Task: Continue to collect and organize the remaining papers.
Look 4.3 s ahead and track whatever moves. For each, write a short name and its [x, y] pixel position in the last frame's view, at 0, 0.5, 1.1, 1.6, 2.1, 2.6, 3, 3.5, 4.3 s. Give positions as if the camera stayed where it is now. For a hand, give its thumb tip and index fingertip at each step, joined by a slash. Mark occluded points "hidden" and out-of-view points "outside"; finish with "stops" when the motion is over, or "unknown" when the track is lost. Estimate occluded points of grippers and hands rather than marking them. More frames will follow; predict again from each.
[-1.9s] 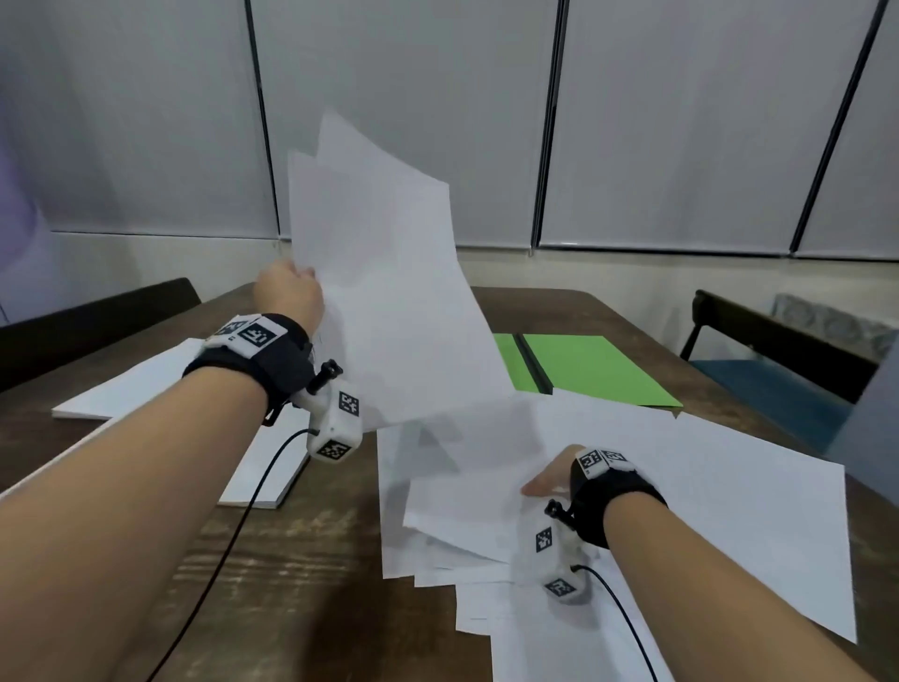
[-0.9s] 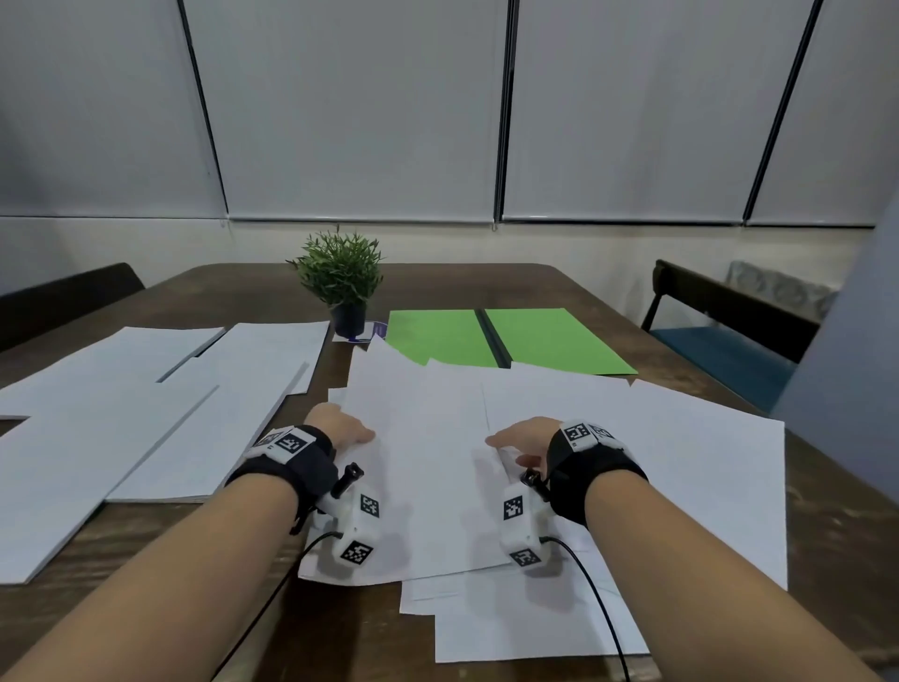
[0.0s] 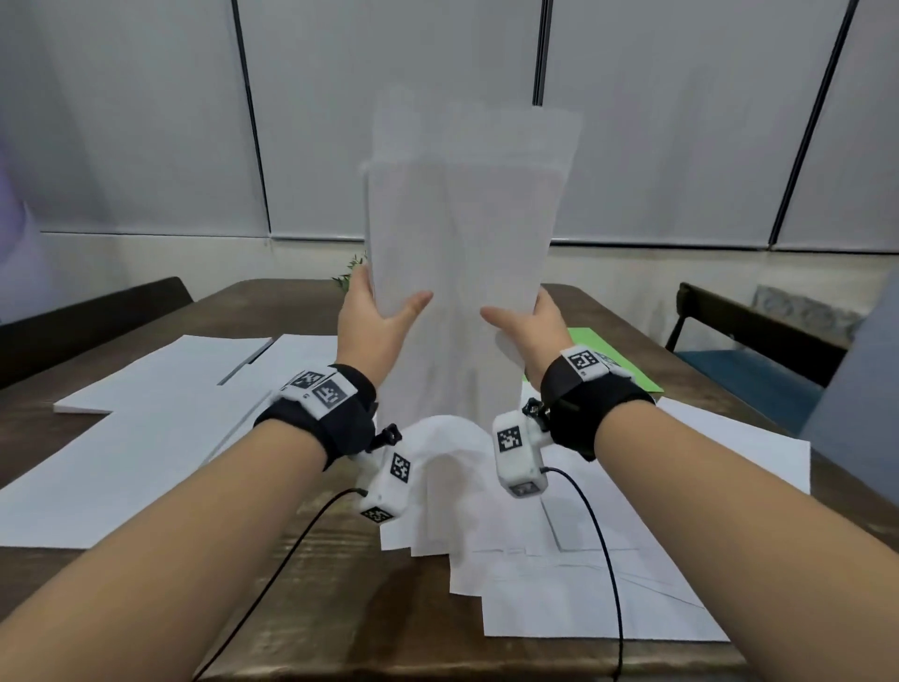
bunch of white paper sheets: [461, 274] [470, 321] [477, 420] [493, 470] [493, 472] [484, 471] [485, 501] [492, 465] [488, 463]
left hand: [426, 289]/[391, 271] [401, 316]/[389, 307] [426, 411]/[425, 404] [433, 438]/[414, 449] [433, 442]/[412, 451] [435, 442]/[410, 446] [415, 380]/[402, 431] [441, 434]/[417, 447] [447, 448]/[416, 455]
right hand: [484, 312]/[499, 292] [501, 350]/[510, 335] [551, 397]/[579, 406] [594, 476]/[634, 468] [617, 479]/[651, 478] [658, 374]/[669, 377] [595, 378]/[606, 382] [602, 436]/[631, 442] [683, 489]/[724, 487]

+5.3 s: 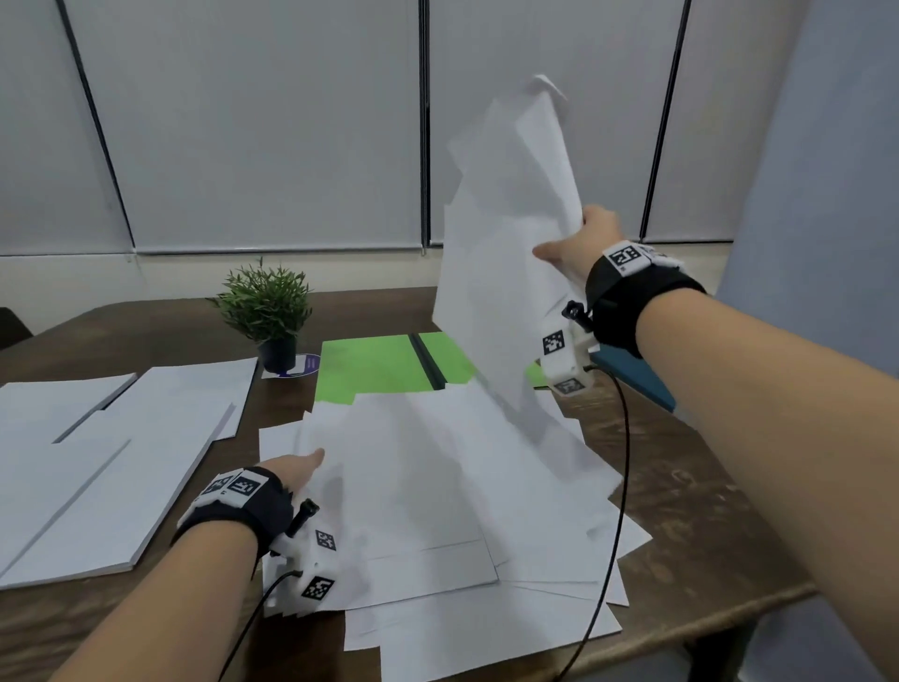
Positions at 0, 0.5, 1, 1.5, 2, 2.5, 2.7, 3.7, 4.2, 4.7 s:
bunch of white paper sheets: [393, 492] [371, 532] [391, 494] [384, 424] [346, 316] [322, 335] [303, 306] [324, 341] [324, 375] [21, 479]
left hand: [326, 449]/[299, 483] [273, 407]/[301, 480] [320, 468]/[295, 486] [306, 453]/[325, 418] [278, 305]/[261, 291] [242, 309]/[205, 256] [243, 273]/[165, 209] [264, 399]/[253, 396] [262, 434]/[252, 421] outside
right hand: [535, 249]/[554, 229] [460, 408]/[492, 393] [467, 452]/[487, 467] [434, 410]/[461, 425] [399, 331]/[423, 303] [397, 326]/[386, 302] [371, 306]/[359, 265] [382, 398]/[384, 382] [380, 425]/[382, 405] [84, 504]/[91, 494]

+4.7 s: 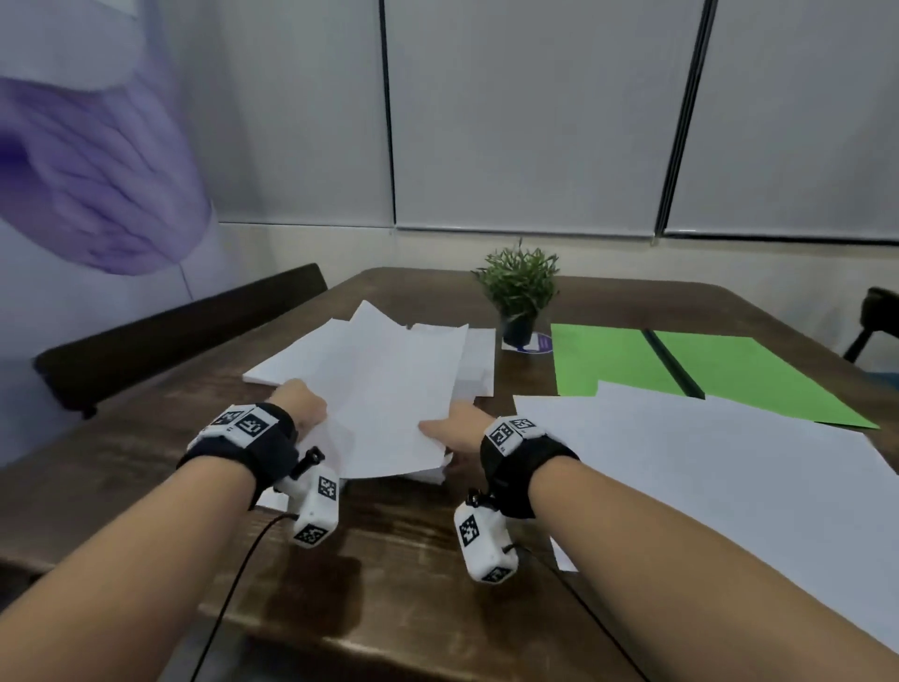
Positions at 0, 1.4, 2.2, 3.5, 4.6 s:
bunch of white paper sheets: [382, 394] [358, 327] [374, 331] [337, 435] [345, 442]
stack of white paper: [281, 496] [358, 327] [374, 331] [337, 436] hidden
left hand: [321, 414]/[311, 410] [301, 367]/[299, 346] [330, 339]/[308, 323] [275, 438]/[262, 429] [598, 470]/[569, 474]
right hand: [425, 425]/[421, 418] [398, 372]/[419, 358] [412, 356]/[433, 336] [364, 451]/[383, 456] [682, 494]/[702, 499]

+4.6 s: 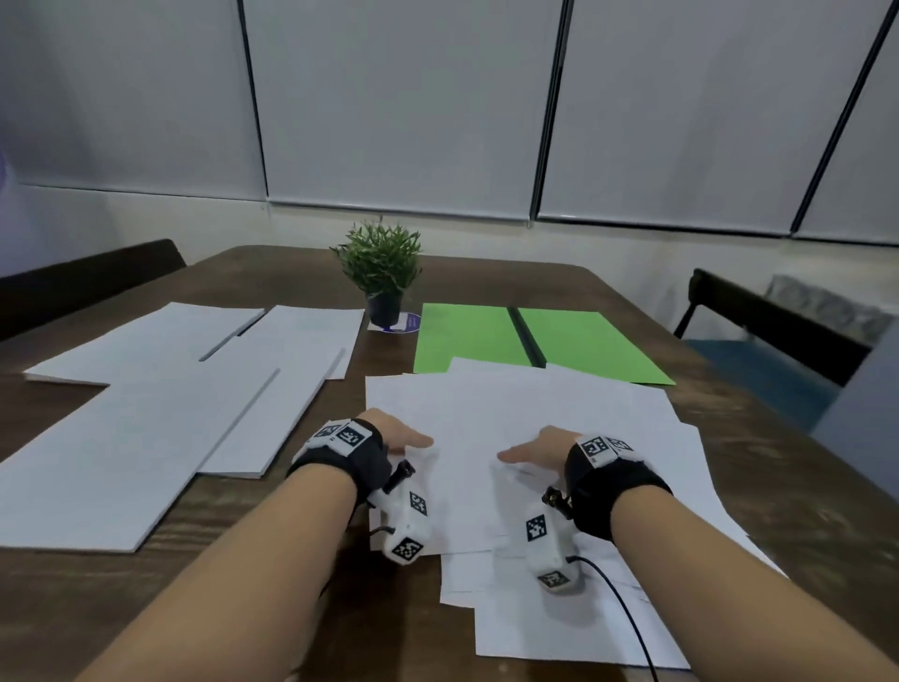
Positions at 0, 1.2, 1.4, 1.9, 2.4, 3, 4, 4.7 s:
bunch of white paper sheets: [464, 457] [463, 464] [462, 465] [466, 458] [444, 431] [451, 300] [444, 300] [446, 277]
left hand: [431, 444]/[407, 451] [435, 419]/[393, 436] [431, 433]/[392, 443] [413, 432]/[387, 433] [379, 423]/[385, 405] [378, 301]/[367, 289] [386, 283]/[354, 255] [398, 258]/[366, 242]
right hand: [504, 458]/[525, 460] [491, 460]/[526, 464] [473, 472]/[515, 463] [520, 443]/[559, 429] [500, 392]/[535, 401] [507, 325]/[509, 302] [500, 297]/[514, 274] [504, 289]/[529, 264]

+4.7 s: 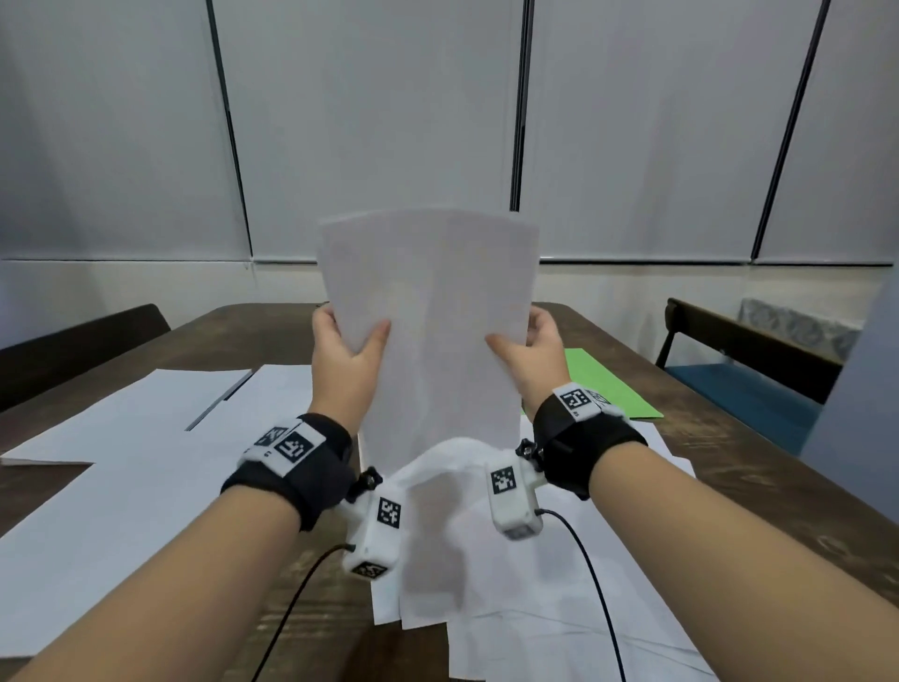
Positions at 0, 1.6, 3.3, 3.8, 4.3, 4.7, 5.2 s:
bunch of white paper sheets: [431, 335] [426, 505] [419, 510] [437, 518] [442, 511] [410, 451] [422, 400]
left hand: [384, 321]/[353, 308] [344, 506]/[334, 503] [347, 495]/[333, 499] [369, 465]/[347, 492] [349, 482]/[332, 489] [283, 395]/[281, 390] [345, 380]/[334, 381]
right hand: [488, 342]/[510, 316] [532, 515]/[586, 494] [585, 309]/[589, 307] [514, 480]/[545, 471] [510, 487]/[526, 477] [513, 493]/[540, 477] [542, 451]/[543, 472]

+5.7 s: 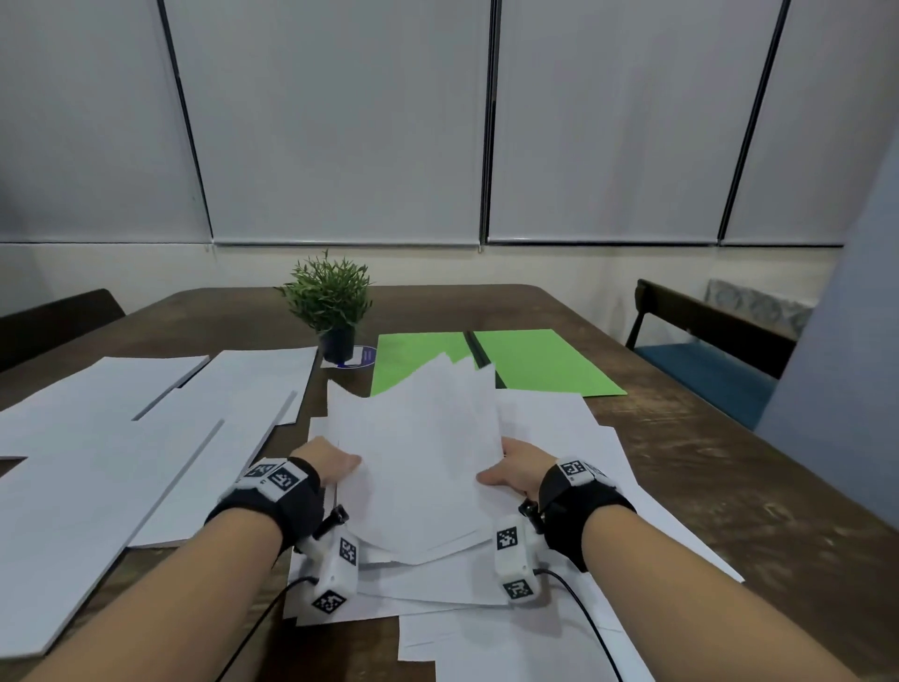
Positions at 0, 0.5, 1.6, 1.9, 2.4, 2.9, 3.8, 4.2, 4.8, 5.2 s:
bunch of white paper sheets: [419, 461] [398, 354] [403, 361] [445, 408] [461, 486] [461, 490] [460, 492] [440, 468] [440, 455] [417, 314]
left hand: [357, 455]/[333, 464] [335, 352]/[320, 345] [342, 372]/[329, 361] [369, 419]/[318, 423] [367, 501]/[315, 490] [378, 508]/[306, 485] [257, 325]/[234, 334] [357, 428]/[331, 445] [397, 432]/[361, 457] [360, 307]/[326, 292]
right hand: [480, 479]/[477, 463] [475, 410]/[467, 380] [453, 390]/[458, 373] [494, 408]/[496, 395] [514, 460]/[534, 458] [519, 474]/[540, 472] [527, 472]/[538, 475] [539, 417]/[547, 446] [504, 466]/[507, 437] [467, 360]/[473, 333]

